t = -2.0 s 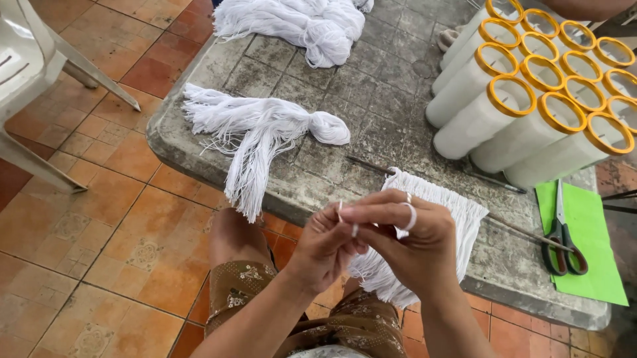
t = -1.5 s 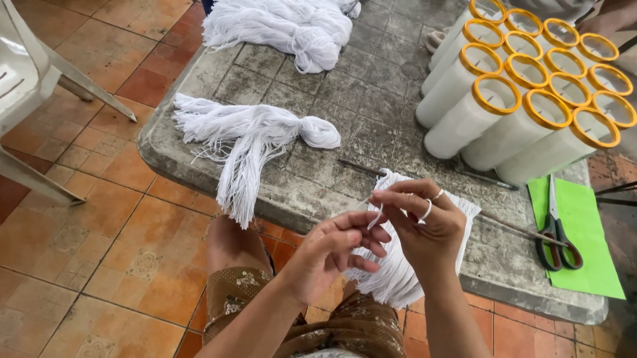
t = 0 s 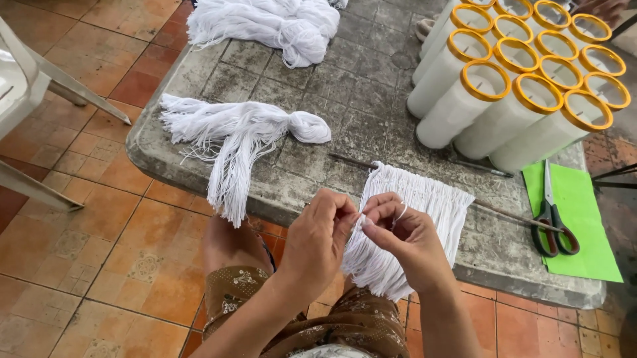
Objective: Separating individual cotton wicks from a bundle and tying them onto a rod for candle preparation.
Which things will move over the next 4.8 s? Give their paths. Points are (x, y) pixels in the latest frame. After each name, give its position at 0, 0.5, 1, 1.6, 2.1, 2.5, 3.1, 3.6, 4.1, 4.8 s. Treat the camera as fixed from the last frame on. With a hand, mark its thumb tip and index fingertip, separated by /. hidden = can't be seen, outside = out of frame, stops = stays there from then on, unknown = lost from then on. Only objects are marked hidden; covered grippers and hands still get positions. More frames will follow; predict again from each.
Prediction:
white cotton wick strand: (364, 219) (361, 222) (361, 217) (347, 219) (344, 217) (350, 206) (367, 219) (363, 213) (341, 171) (335, 116)
left hand: (357, 215)/(351, 215) (355, 224)/(350, 224) (356, 226)/(355, 224) (332, 210)/(333, 213) (334, 217)/(333, 223) (340, 220)/(333, 225) (370, 228)/(366, 210) (368, 224)/(357, 218) (307, 181)/(304, 183) (298, 130)/(303, 126)
right hand: (366, 226)/(366, 223) (364, 231)/(366, 229) (367, 216)/(358, 222) (359, 226)/(355, 228) (358, 221)/(350, 225) (353, 215)/(351, 224) (386, 198)/(365, 201) (388, 192)/(350, 173) (402, 130)/(393, 136) (312, 127)/(313, 124)

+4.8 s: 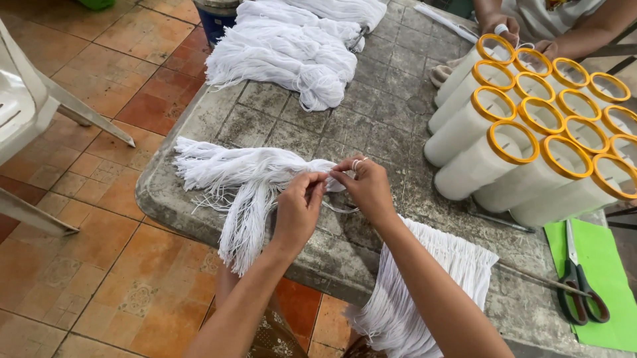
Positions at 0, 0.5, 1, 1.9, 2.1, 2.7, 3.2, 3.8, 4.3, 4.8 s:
white cotton wick strand: (356, 165) outside (440, 218) (422, 282) (427, 277) (365, 238) (369, 241) (368, 244) (368, 244) (410, 269)
white cotton wick strand: (336, 204) (335, 255) (389, 239) (388, 232) (376, 251) (345, 251) (339, 250) (329, 248) (325, 246) (347, 264)
left hand: (321, 181)/(326, 177) (309, 178)/(317, 163) (382, 238)/(397, 223) (331, 221)/(328, 247) (317, 229)/(307, 242) (344, 264)/(335, 260) (333, 269)/(326, 262) (308, 244)/(299, 246) (290, 240)/(284, 238) (302, 250)/(299, 252)
right hand: (332, 175)/(334, 172) outside (397, 231)/(411, 223) (459, 230)/(465, 228) (472, 238)/(480, 237) (348, 261)/(353, 246) (352, 258)/(361, 253) (355, 259)/(361, 255) (355, 259)/(361, 255) (438, 245)/(428, 251)

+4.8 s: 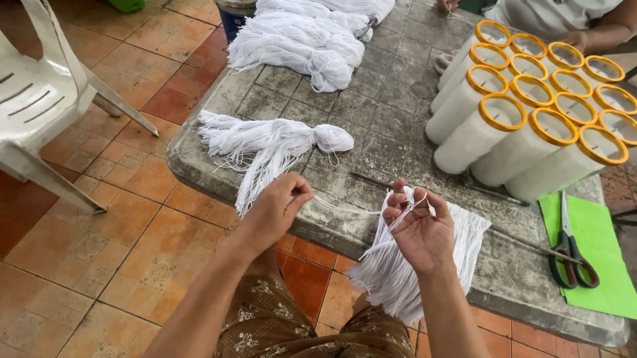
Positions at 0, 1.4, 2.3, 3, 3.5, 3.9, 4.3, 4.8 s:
white cotton wick strand: (403, 214) (428, 254) (425, 252) (444, 262) (435, 262) (436, 260) (443, 251) (400, 209)
white cotton wick strand: (348, 209) (396, 246) (386, 247) (400, 219) (389, 207) (376, 224) (364, 218) (373, 210)
left hand: (310, 197)/(307, 199) (396, 249)/(393, 252) (380, 245)/(384, 216) (315, 222)/(325, 235) (310, 194)/(306, 201) (323, 188)/(318, 192) (320, 195)/(314, 196) (371, 215)/(365, 206)
right hand: (428, 193)/(419, 196) (397, 258)/(392, 253) (392, 259)/(390, 251) (478, 212)/(480, 212) (489, 217)/(487, 223) (458, 205)/(465, 211) (549, 238)/(537, 240) (367, 220)/(369, 218)

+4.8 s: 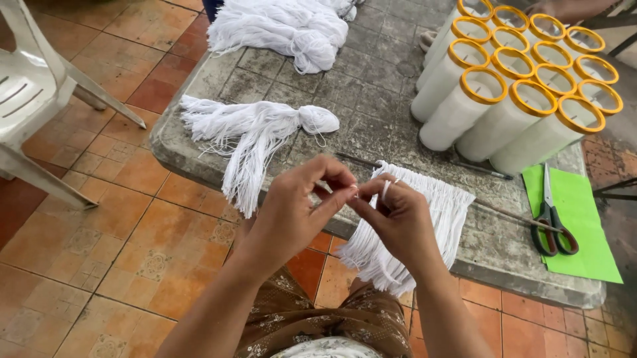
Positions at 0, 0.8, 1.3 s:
white cotton wick strand: (384, 189) (416, 231) (418, 223)
white cotton wick strand: (356, 191) (317, 290) (328, 260)
left hand: (353, 196)/(346, 187) (361, 239)/(356, 238) (401, 307)/(399, 305)
right hand: (351, 201)/(353, 199) (376, 247)/(379, 235) (380, 219)/(381, 218)

